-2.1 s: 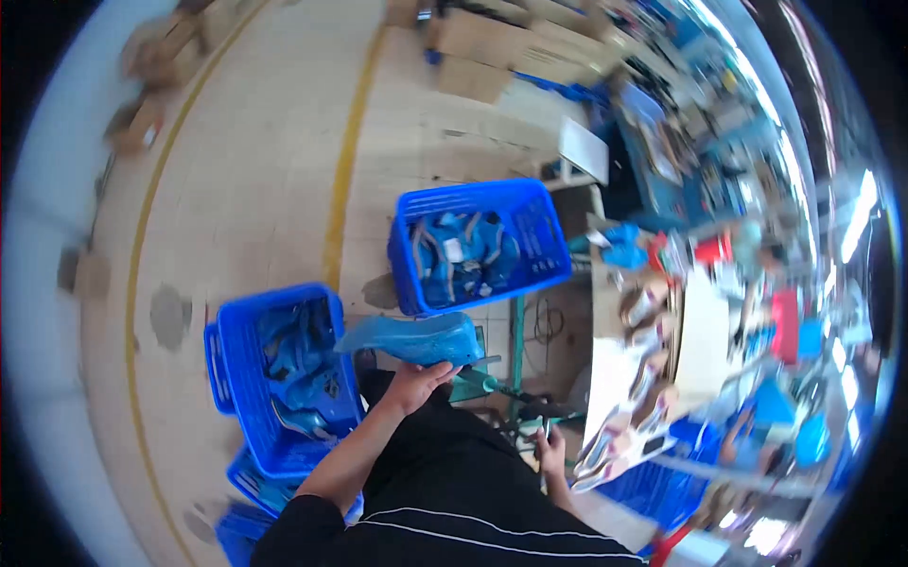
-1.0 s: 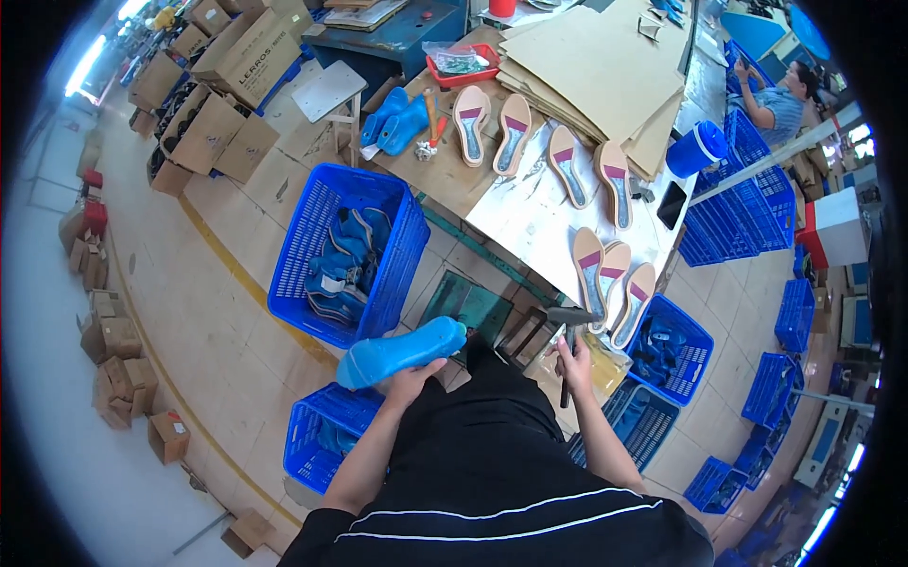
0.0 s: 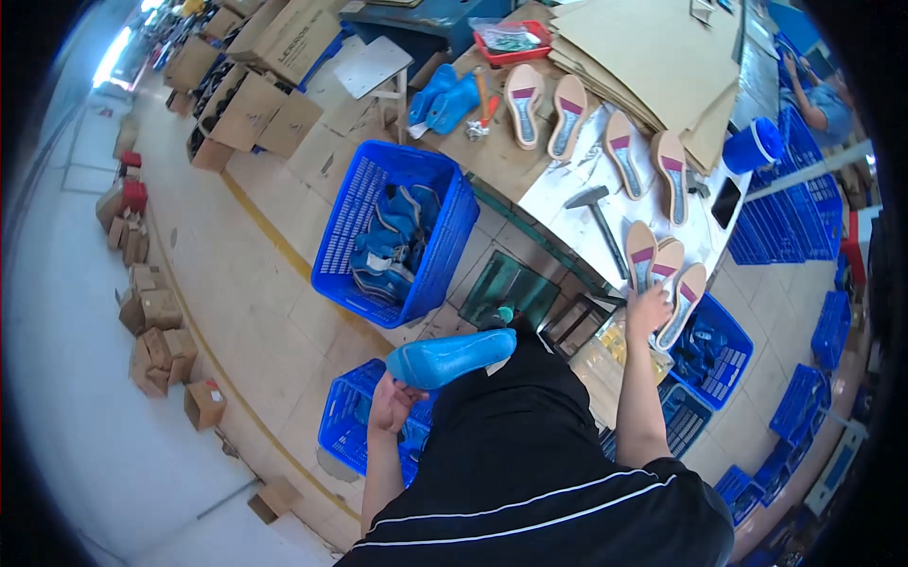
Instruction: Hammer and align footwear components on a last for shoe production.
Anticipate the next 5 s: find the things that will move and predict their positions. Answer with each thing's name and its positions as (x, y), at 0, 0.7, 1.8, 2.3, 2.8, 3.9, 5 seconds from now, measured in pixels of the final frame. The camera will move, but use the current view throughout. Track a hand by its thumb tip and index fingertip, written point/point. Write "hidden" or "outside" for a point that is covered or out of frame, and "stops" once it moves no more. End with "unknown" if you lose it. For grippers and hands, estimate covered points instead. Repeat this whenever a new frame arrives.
tan and silver insole: (664, 269) (662, 270) (486, 319) (439, 365) (448, 367) stops
left hand: (393, 382)/(405, 362) (392, 359)/(397, 344) (365, 360)/(398, 342) (396, 362)/(398, 343) (425, 392)/(418, 351) (419, 391)/(432, 366) (424, 397)/(426, 370)
right hand: (634, 293)/(658, 284) (643, 269)/(645, 272) (529, 331)/(518, 320) (501, 369)/(488, 331) (499, 367)/(489, 333) (511, 340)/(496, 325) (505, 350)/(489, 329)

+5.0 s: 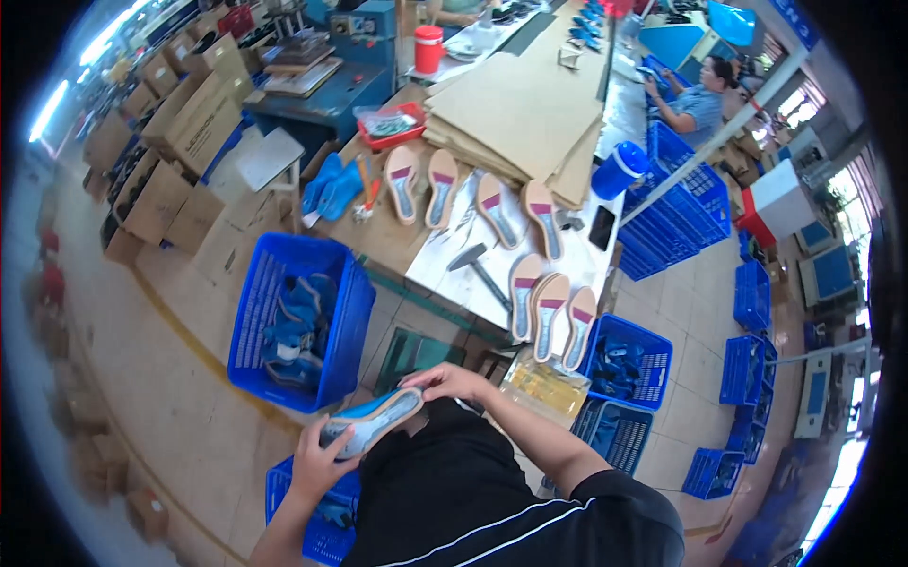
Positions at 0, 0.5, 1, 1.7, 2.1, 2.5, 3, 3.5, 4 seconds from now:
black-handled hammer: (478, 269) (478, 269) (478, 269) (478, 269) (483, 266) (478, 260) (439, 349) (433, 368) (454, 387)
right hand: (422, 401)/(403, 386) (424, 413)/(400, 387) (421, 396)/(403, 386) (420, 379)/(406, 378) (487, 295)/(496, 279) (485, 274)/(494, 265) (434, 373)/(439, 366) (425, 387)/(430, 380) (454, 397)/(457, 403)

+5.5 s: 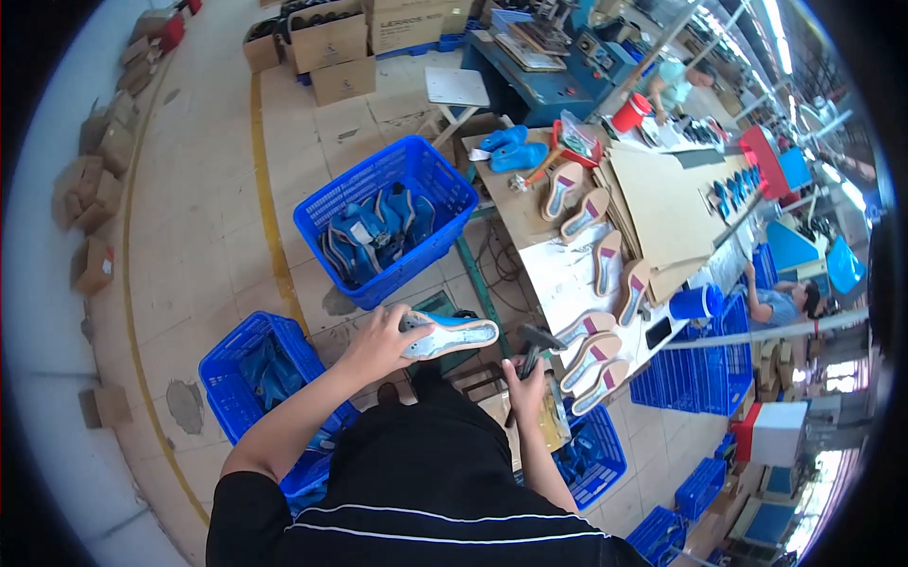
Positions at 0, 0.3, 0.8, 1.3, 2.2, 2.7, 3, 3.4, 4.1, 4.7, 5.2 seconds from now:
black-handled hammer: (532, 353) (508, 331) (461, 276) (368, 299) hidden hidden hidden hidden (444, 318) (551, 345) (569, 334)
blue shoe last: (447, 320) (435, 325) (359, 312) (296, 356) (242, 399) (270, 414) (264, 415) (264, 415) hidden hidden hidden
tan and silver insole: (448, 339) (446, 341) (316, 282) (262, 353) (280, 424) (285, 441) hidden hidden hidden hidden hidden
blue shoe last: hidden hidden hidden hidden hidden hidden (277, 379) (276, 379) (249, 335) (450, 309) (470, 337)
left hand: (410, 356)/(431, 330) (407, 348)/(430, 332) (339, 283)/(333, 287) (267, 332)/(278, 341) (257, 403)/(256, 410) (290, 426)/(283, 427) (278, 382)/(271, 380) (282, 382)/(270, 382) (225, 355)/(233, 331) (447, 334)/(451, 294) (461, 358)/(478, 346)
right hand: (507, 362)/(521, 363) (488, 345)/(496, 329) (463, 293)/(460, 298) (389, 309)/(397, 316) (425, 344)/(440, 335) (450, 340)/(466, 343) (442, 335)/(450, 349) (417, 339)/(427, 335) (448, 323)/(454, 335) (535, 354)/(535, 360) (555, 337)/(550, 346)

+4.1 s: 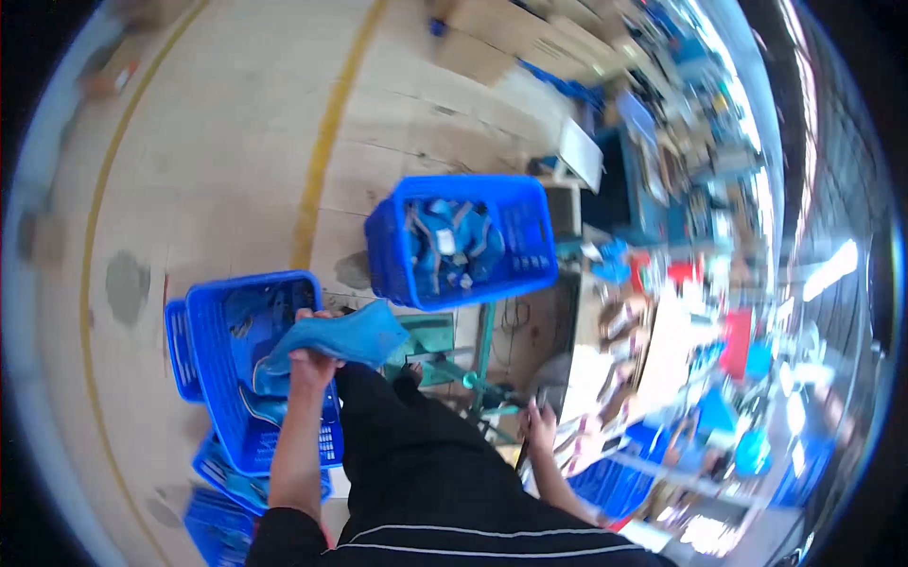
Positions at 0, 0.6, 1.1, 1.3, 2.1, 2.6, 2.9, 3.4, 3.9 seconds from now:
black-handled hammer: (541, 401) (576, 441) (582, 431) (582, 410) (589, 400) stops
blue shoe last: (340, 337) (562, 405) (569, 434) (559, 438) (505, 413) (524, 406) (521, 402) (535, 423) (544, 427)
tan and silver insole: (574, 448) (574, 448) (574, 448) (574, 448) (579, 448) (575, 445) (590, 424) (538, 410) (548, 415)
left hand: (297, 350)/(310, 315) (548, 421)/(572, 396) (557, 448)/(572, 443) (544, 456)/(557, 457) (503, 419)/(483, 402) (521, 394)/(512, 386) (509, 373)/(508, 376) (502, 384)/(499, 376) (531, 397)/(528, 376)
right hand: (532, 401)/(529, 410) (564, 441)/(557, 443) (574, 429)/(564, 432) (576, 410)/(564, 414) (568, 450)/(578, 457) (558, 451)/(566, 455) (584, 444)/(575, 439) (561, 435)/(577, 410) (559, 436)/(572, 414)

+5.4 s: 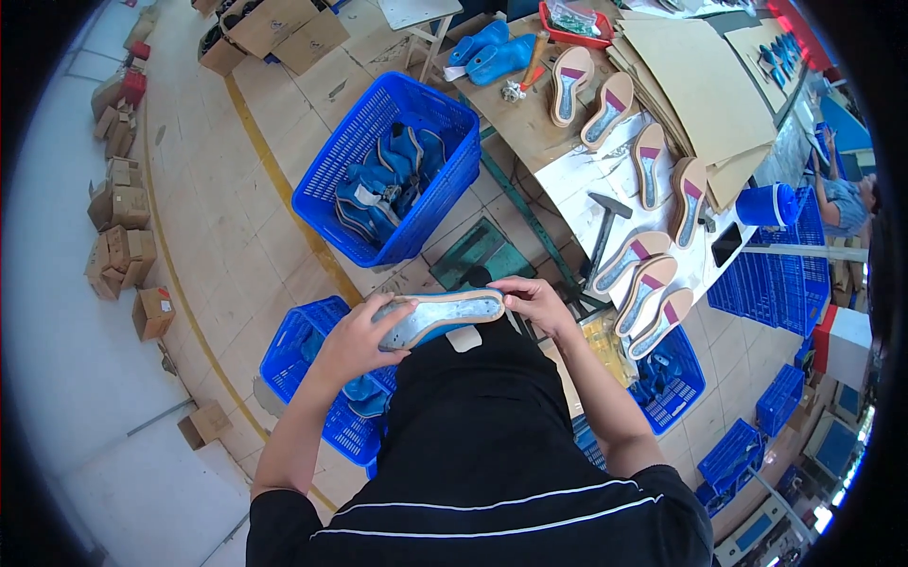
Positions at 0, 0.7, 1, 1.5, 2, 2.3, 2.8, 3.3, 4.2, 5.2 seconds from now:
black-handled hammer: (606, 223) (606, 223) (606, 223) (606, 223) (606, 223) (606, 223) (606, 223) (606, 223) (517, 325) (502, 343)
left hand: (404, 354)/(416, 305) (403, 356)/(421, 318) (405, 355)/(423, 319) (402, 356)/(420, 319) (401, 358)/(421, 319) (400, 357)/(421, 319) (402, 356)/(421, 319) (398, 362)/(416, 323) (409, 365)/(421, 325) (409, 359)/(427, 320)
right hand: (502, 301)/(490, 288) (503, 301)/(490, 287) (503, 302)/(490, 287) (503, 304)/(489, 287) (503, 309)/(489, 286) (503, 309)/(490, 285) (504, 320)/(489, 286) (552, 245)/(557, 235) (521, 335)/(531, 339) (533, 356)/(530, 357)

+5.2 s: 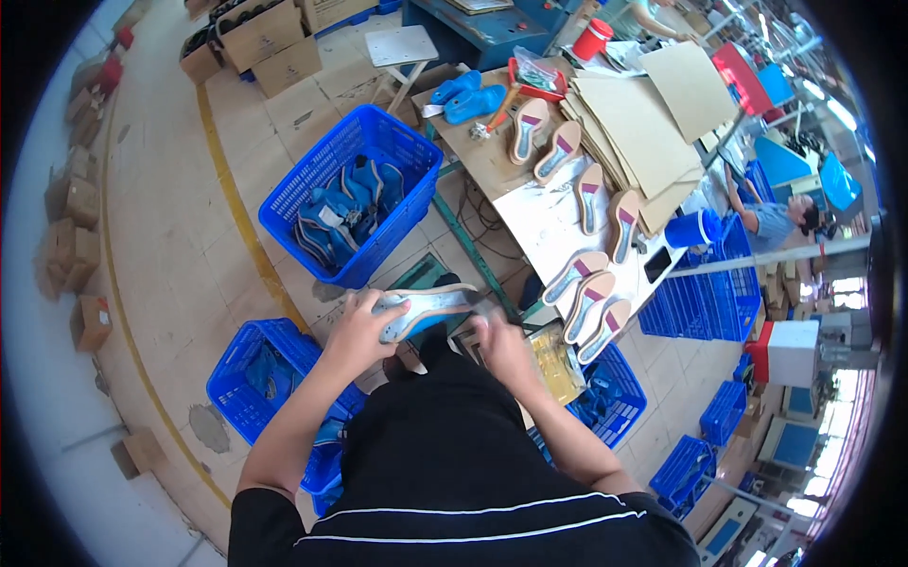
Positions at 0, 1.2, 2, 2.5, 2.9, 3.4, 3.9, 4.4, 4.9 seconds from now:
black-handled hammer: (490, 313) (549, 229) (489, 298) (509, 300) (484, 321) (530, 244) (535, 223) stops
blue shoe last: (424, 323) (426, 331) (425, 326) (427, 322) (425, 317) (421, 322) (424, 327) (372, 333) (300, 390)
tan and silver insole: (423, 306) (422, 315) (421, 309) (423, 305) (423, 301) (416, 306) (411, 310) (293, 321) hidden
left hand: (392, 348)/(412, 309) (387, 348)/(372, 305) (383, 338)/(369, 298) (372, 322)/(368, 287) (369, 319)/(370, 285) (371, 332)/(358, 294) (367, 352)/(356, 322) (319, 337)/(294, 326) (263, 401)/(269, 399)
right hand: (512, 330)/(506, 337) (543, 240)/(548, 243) (490, 318)/(499, 321) (501, 314)/(504, 317) (494, 343)/(502, 337) (528, 254)/(537, 259) (468, 301)/(460, 264) (432, 316)/(414, 316) (358, 345)/(365, 350)

